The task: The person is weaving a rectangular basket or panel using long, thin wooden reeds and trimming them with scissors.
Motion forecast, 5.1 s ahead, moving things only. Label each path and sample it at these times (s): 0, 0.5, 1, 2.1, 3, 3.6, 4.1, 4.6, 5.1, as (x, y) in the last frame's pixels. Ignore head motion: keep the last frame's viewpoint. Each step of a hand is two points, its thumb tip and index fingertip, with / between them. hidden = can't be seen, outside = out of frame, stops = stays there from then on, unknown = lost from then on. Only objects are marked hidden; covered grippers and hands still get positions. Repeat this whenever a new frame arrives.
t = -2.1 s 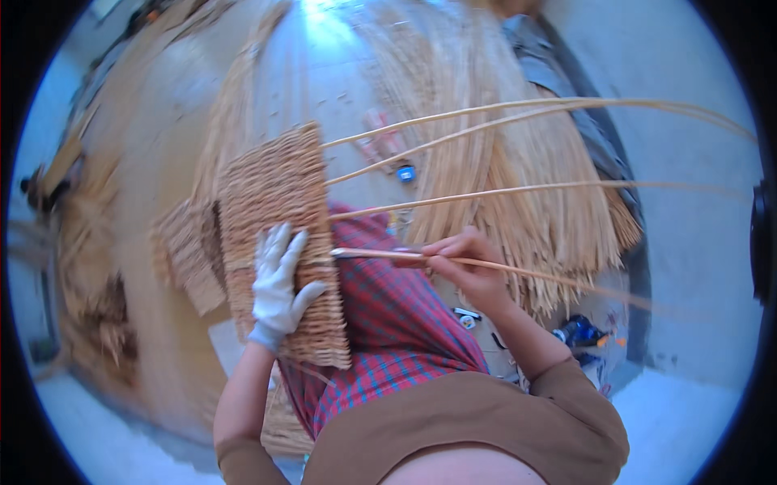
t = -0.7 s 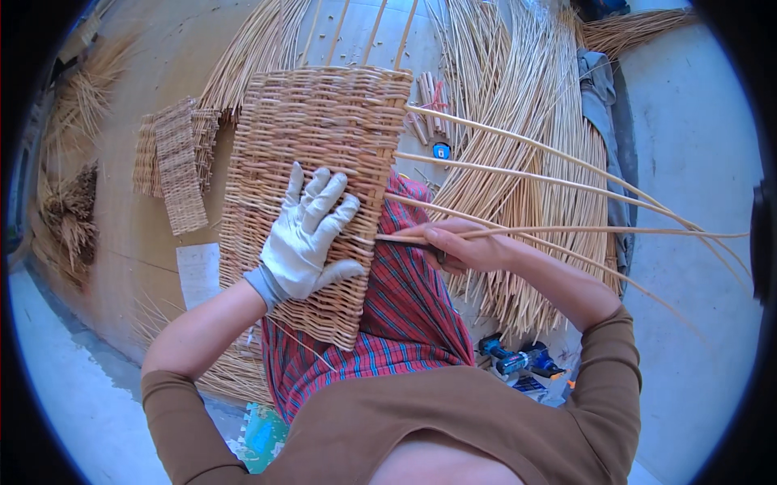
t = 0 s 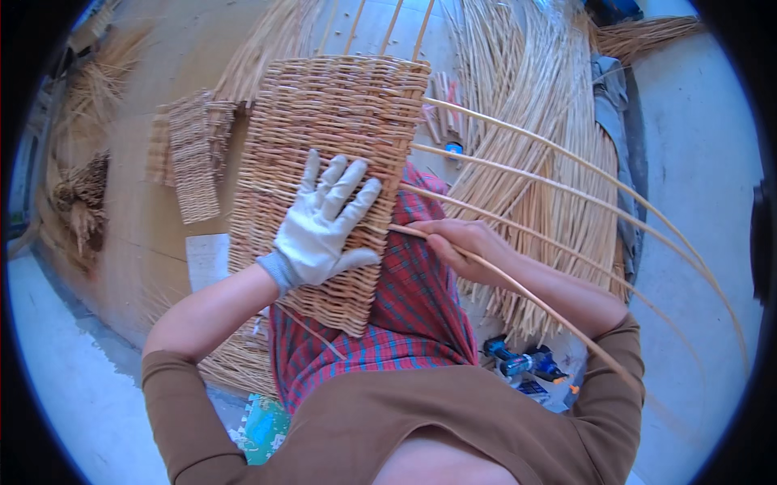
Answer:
wooden-handled awl: (435, 239) (460, 255) (497, 227) (375, 328) (443, 330) (429, 298) (424, 293) (418, 290) (414, 283)
long thin reed: (534, 299) (522, 286) (527, 295) (524, 273) (534, 278) (530, 277) (520, 273) (523, 284) (527, 276)
left hand: (375, 258)/(377, 182) (392, 238)/(382, 171) (364, 224)/(364, 170) (352, 224)/(378, 177) (361, 238)/(368, 189) (364, 240)/(372, 189) (371, 251)/(375, 190) (371, 256)/(376, 194) (373, 247)/(372, 187)
right hand: (432, 240)/(412, 227) (449, 258)/(451, 246) (495, 250)/(501, 244) (401, 248)/(404, 244) (452, 355)/(451, 329) (437, 318)/(421, 294) (436, 312)/(411, 293) (426, 309)/(404, 287) (423, 302)/(391, 272)

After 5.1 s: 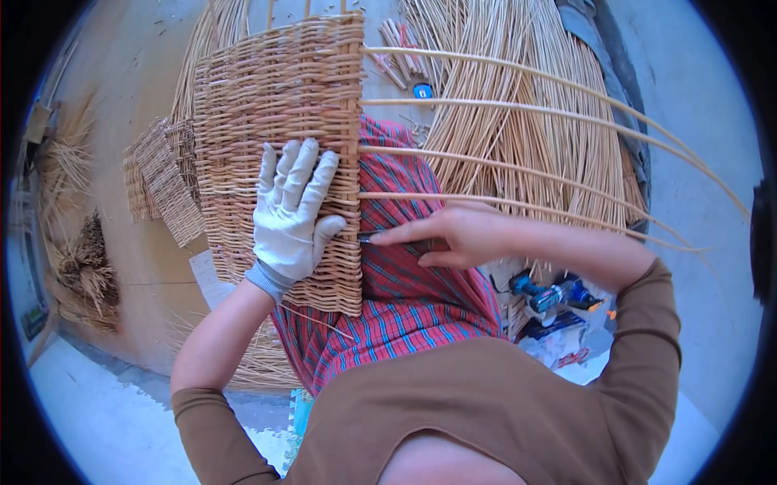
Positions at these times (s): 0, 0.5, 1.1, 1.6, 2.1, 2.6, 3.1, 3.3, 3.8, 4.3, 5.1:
woven wicker panel: (285, 158) (299, 141) (270, 112) (278, 110) (279, 107) (279, 104) (268, 106) (264, 107) (269, 116) (262, 144) (265, 139)
wooden-handled awl: (407, 242) (400, 216) (375, 203) (373, 206) (375, 211) (378, 216) (387, 214) (390, 213) (393, 190) (419, 185) (406, 179)
long thin reed: (528, 206) (525, 158) (553, 146) (548, 144) (544, 155) (540, 167) (537, 160) (535, 157) (558, 120) (540, 118) (533, 125)
long thin reed: hidden hidden hidden hidden hidden hidden hidden (462, 76) (551, 136) (560, 160) (554, 157)
left hand: (348, 218)/(329, 155) (312, 235)/(287, 163) (311, 225)/(283, 166) (309, 224)/(282, 167) unknown
right hand: (424, 261)/(378, 238) (424, 202)/(360, 197) (464, 191)/(468, 189) (473, 173)/(479, 172) (476, 165)/(486, 168) (426, 150)/(427, 142) (424, 150)/(428, 148) (436, 151)/(445, 142) (498, 191)/(492, 174) (452, 162)/(468, 162) (408, 163)/(391, 173)

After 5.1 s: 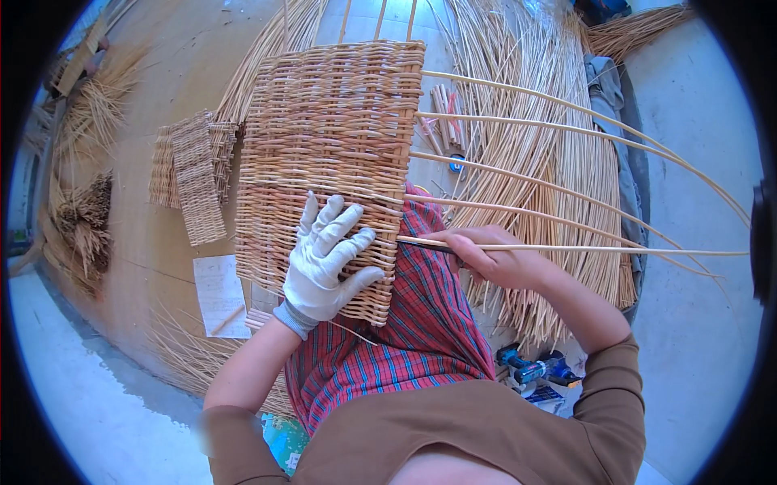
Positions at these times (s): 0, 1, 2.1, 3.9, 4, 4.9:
woven wicker panel: (325, 176) (311, 184) (320, 185) (326, 170) (326, 169) (325, 160)
wooden-handled awl: (447, 247) (486, 234) (467, 283) (444, 280) (433, 279) (429, 292)
long thin reed: (559, 219) (534, 249) (548, 225) (542, 196) (544, 194) (554, 181)
long thin reed: (571, 249) (537, 282) (534, 266) (544, 254) (545, 252) (558, 237)
left hand: (375, 273)/(369, 236) (385, 291)/(385, 234) (387, 249)/(390, 223) (384, 291)/(366, 203) unknown
right hand: (452, 234)/(430, 238) (493, 248)/(501, 238) (459, 291)/(457, 275) (452, 306)/(428, 284) (454, 299)/(426, 275) (446, 314)/(395, 279)

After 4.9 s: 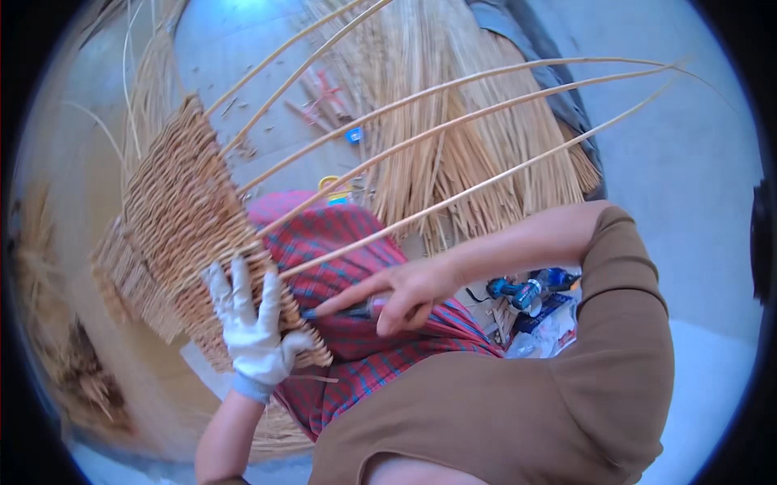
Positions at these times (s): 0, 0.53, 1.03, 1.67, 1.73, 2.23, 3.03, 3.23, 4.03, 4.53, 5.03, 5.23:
woven wicker panel: (200, 242) (199, 221) (207, 221) (216, 231) (217, 235) (213, 249) (212, 255) (213, 249) (209, 229) (209, 240) (212, 225) (197, 231)
wooden-handled awl: (362, 310) (374, 307) (377, 306) (381, 299) (384, 302) (390, 302) (388, 265) (377, 275) (371, 240) (356, 261) (349, 274) (373, 297)
long thin reed: (449, 124) (479, 149) (487, 142) (482, 134) (476, 141) (468, 148) (451, 163) (447, 181) (505, 136) (450, 131) (453, 121) (377, 114)
long thin reed: (480, 186) (502, 210) (511, 210) (499, 203) (506, 212) (490, 213) (473, 227) (482, 235) (512, 191) (476, 183) (492, 153) (410, 162)
long thin reed: hidden hidden (445, 126) (525, 279) (515, 294) (501, 284) (485, 241) (484, 275) (530, 219) (496, 196) (504, 164) (421, 187)
left hand: (316, 332)/(267, 267) (317, 329)/(284, 273) (318, 329)/(285, 272) (319, 309)/(255, 249) (320, 314)/(249, 257) (332, 318)/(259, 256) (352, 352)/(297, 263) (353, 351)/(307, 266) (341, 339)/(296, 294) (320, 351)/(288, 304) (317, 344)/(265, 274) (319, 336)/(249, 259)
right hand: (385, 329)/(326, 308) (408, 199)/(412, 200) (408, 180)/(416, 184) (453, 332)/(472, 313) (439, 322)/(459, 306) (416, 290)/(416, 284) (379, 274)/(346, 266) (380, 278)/(344, 265) (375, 253)/(375, 237) (375, 266)/(347, 266) (360, 272)/(343, 270) (401, 315)/(372, 281)

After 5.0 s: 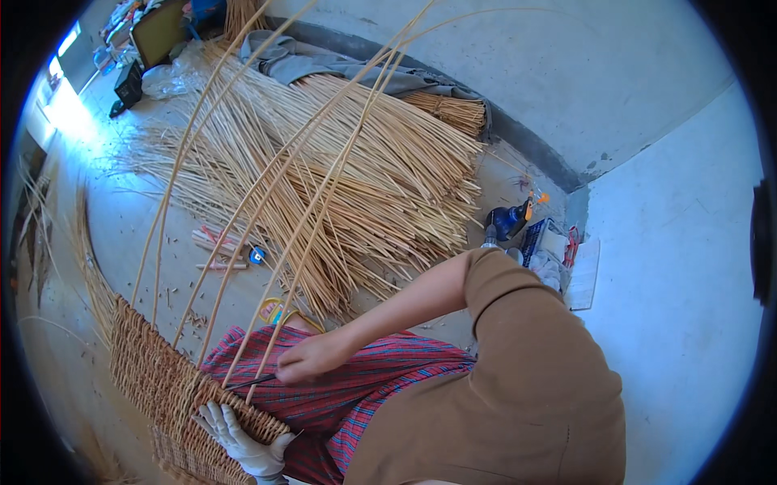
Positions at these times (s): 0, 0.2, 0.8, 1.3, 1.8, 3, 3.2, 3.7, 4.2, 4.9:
woven wicker panel: (172, 394) (171, 402) (180, 404) (182, 401) (188, 399) (167, 397) (170, 387) (177, 401) (183, 407) (177, 394)
wooden-handled awl: (279, 375) (290, 383) (305, 383) (297, 387) (303, 390) (296, 387) (302, 379) (293, 367) (296, 355) (286, 371)
long thin reed: (261, 218) (209, 265) (216, 251) (224, 254) (238, 258) (240, 212) (245, 226) (216, 237) (238, 281) (209, 239)
long thin reed: (310, 209) (252, 275) (255, 274) (263, 276) (278, 284) (282, 246) (290, 250) (255, 259) (257, 288) (249, 264)
long thin reed: (325, 206) (273, 284) (273, 285) (278, 285) (291, 292) (303, 243) (310, 253) (273, 273) (270, 272) (265, 272)
long thin reed: hidden hidden hidden hidden hidden (307, 206) (314, 199) (315, 212) (318, 278) (344, 311)
left hand: (294, 434)/(220, 406) (287, 428)/(209, 402) (298, 431)/(216, 394) (300, 428)/(225, 395) (304, 430)/(233, 397) (299, 428)/(221, 402) (301, 415)/(227, 386) (297, 414)/(223, 383) (293, 410)/(218, 380) (299, 413)/(223, 383)
right hand: (277, 371)/(280, 373) (320, 384)/(282, 373) (331, 382)/(298, 392) (316, 380)/(287, 396) (322, 379)/(299, 392) (332, 285)/(332, 274) (340, 258)/(340, 246) (332, 268)/(331, 263) (300, 335)/(298, 326) (298, 371)/(283, 375)

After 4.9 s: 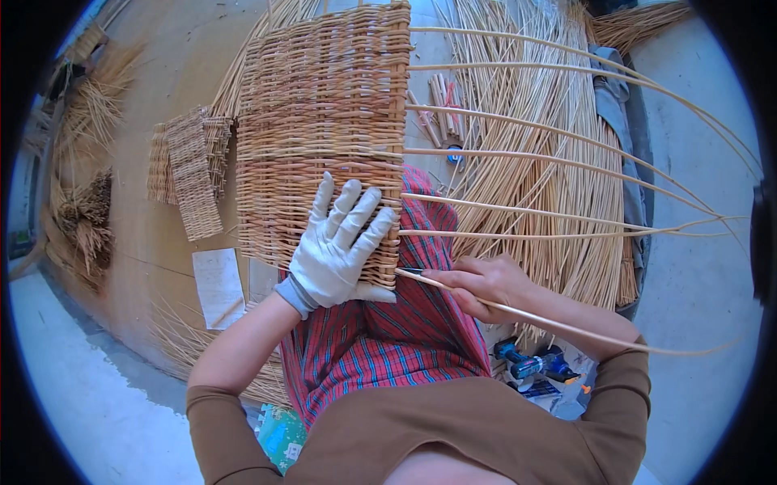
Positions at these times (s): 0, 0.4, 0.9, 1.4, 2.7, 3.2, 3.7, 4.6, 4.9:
woven wicker panel: (323, 145) (323, 151) (326, 159) (323, 160) (316, 187) (357, 213) (333, 284) (358, 291) (352, 290)
wooden-handled awl: (443, 278) (444, 260) (459, 264) (462, 249) (377, 260) (474, 252) (441, 277) (406, 364) (406, 364)
long thin reed: (565, 162) (569, 154) (581, 175) (593, 164) hidden hidden hidden hidden hidden
long thin reed: (559, 216) (563, 205) (570, 222) (580, 213) (548, 225) hidden hidden hidden hidden
long thin reed: (559, 236) (556, 227) (563, 240) (573, 230) (548, 252) hidden hidden hidden hidden
long thin reed: (552, 324) (575, 224) (559, 290) (578, 279) (573, 267) (605, 247) hidden hidden hidden
left hand: (389, 303)/(390, 211) (393, 299)/(392, 205) (393, 295)/(399, 206) (398, 299)/(402, 207) (387, 232)/(402, 190) (360, 308)/(343, 283) (375, 270)/(391, 253) (359, 242)/(359, 217) (365, 253)/(375, 242)
right hand: (454, 293)/(433, 274) (444, 261)/(418, 259) (457, 277)/(459, 260) (464, 266)/(471, 253) (343, 283)/(354, 269) (451, 275)/(466, 264) (435, 304)/(445, 284) (446, 267)/(431, 246) (439, 260)/(420, 244)

